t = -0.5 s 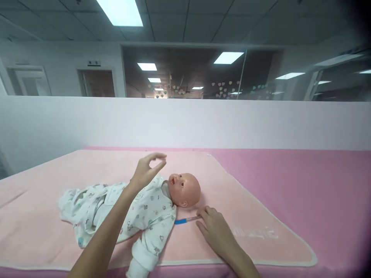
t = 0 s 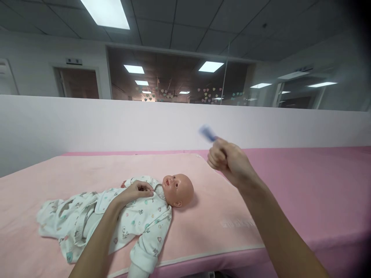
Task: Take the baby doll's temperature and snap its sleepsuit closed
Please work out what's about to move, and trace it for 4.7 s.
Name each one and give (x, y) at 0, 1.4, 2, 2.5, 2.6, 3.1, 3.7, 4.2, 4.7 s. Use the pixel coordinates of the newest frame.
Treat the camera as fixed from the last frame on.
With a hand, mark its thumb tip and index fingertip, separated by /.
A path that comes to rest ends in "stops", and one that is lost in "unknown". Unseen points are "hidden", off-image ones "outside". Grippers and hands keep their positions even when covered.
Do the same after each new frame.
thermometer with blue cap: (211, 137) (186, 215) (189, 215) stops
white patterned doll sleepsuit: (130, 216) (125, 215) (126, 215) (124, 214) (124, 215) (128, 215) (128, 215) (126, 214) (120, 218)
left hand: (153, 193)/(154, 193) (151, 194)/(153, 193) (150, 192)/(152, 190) (143, 191)/(145, 193) (143, 191)/(147, 192) (148, 191)/(150, 189) (148, 189)/(151, 185) (134, 197)/(134, 199) (134, 194)/(131, 198)
right hand: (203, 146)/(211, 165) (193, 202)/(196, 203) (199, 197)/(199, 198) (142, 195)/(137, 192) (146, 196)/(139, 191) (151, 193)/(144, 186) (153, 189)/(145, 185) (150, 191)/(141, 190) (133, 197)/(134, 196)

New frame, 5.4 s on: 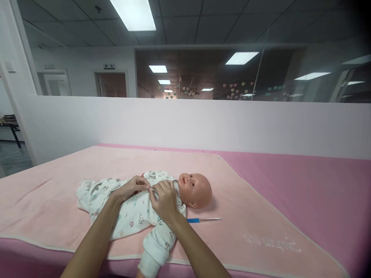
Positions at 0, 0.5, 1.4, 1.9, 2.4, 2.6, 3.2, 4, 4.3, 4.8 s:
thermometer with blue cap: (205, 220) (205, 220) (205, 220) (205, 220) (204, 223) (198, 203) hidden hidden hidden hidden
white patterned doll sleepsuit: (137, 208) (142, 208) (141, 209) (140, 208) (148, 206) (148, 207) (145, 205) (147, 205) stops
left hand: (150, 186)/(149, 189) (136, 196)/(137, 196) (137, 197)/(138, 193) (134, 196)/(133, 195) (172, 182)/(172, 183) (169, 188)/(174, 182) (165, 163)/(169, 163) (164, 174)/(162, 178) (167, 171)/(160, 179) (165, 170)/(159, 179)
right hand: (152, 189)/(153, 192) (154, 187)/(154, 190) (154, 186)/(155, 191) (170, 203)/(164, 196) (218, 221)/(212, 224) (213, 206)/(206, 207) (173, 173)/(173, 179) unknown

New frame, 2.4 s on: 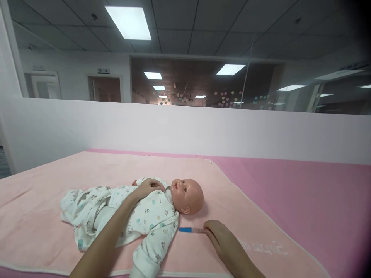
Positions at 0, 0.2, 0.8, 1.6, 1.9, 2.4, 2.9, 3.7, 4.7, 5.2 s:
thermometer with blue cap: (196, 230) (190, 209) hidden hidden hidden hidden hidden hidden hidden hidden
left hand: (164, 189)/(165, 189) (161, 195)/(166, 188) (157, 169)/(161, 169) (157, 180)/(154, 184) stops
right hand: (210, 227)/(203, 230) (204, 212)/(197, 213) (165, 179)/(166, 186) unknown

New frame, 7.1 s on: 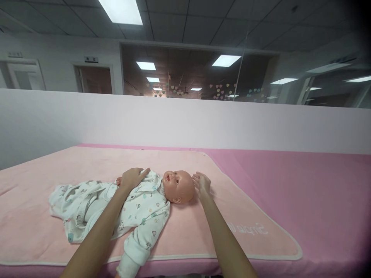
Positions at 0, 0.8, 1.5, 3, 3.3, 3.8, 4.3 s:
left hand: (150, 169)/(144, 176) (149, 169)/(144, 175) (149, 169)/(144, 177) (150, 169)/(144, 176) (149, 169)/(144, 175) (127, 156)/(132, 159) (152, 174)/(154, 167)
right hand: (196, 174)/(194, 171) (186, 170)/(176, 174) (187, 169)/(176, 174) (186, 170)/(176, 174) (187, 168)/(175, 174) (187, 169)/(176, 173) (186, 169)/(178, 173)

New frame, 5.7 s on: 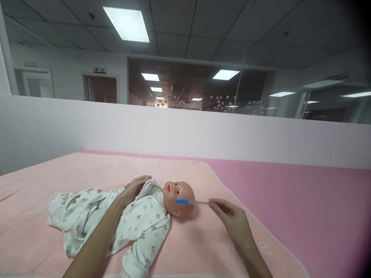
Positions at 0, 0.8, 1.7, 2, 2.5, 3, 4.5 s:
thermometer with blue cap: (193, 202) (192, 232) stops
left hand: (149, 179)/(151, 178) (153, 185)/(153, 186) (149, 191)/(152, 189) (149, 190)/(149, 188) (149, 190)/(151, 190) (149, 198)/(155, 190) (148, 195)/(153, 189)
right hand: (210, 203)/(209, 201) (207, 226)/(209, 224) (154, 194)/(148, 191) stops

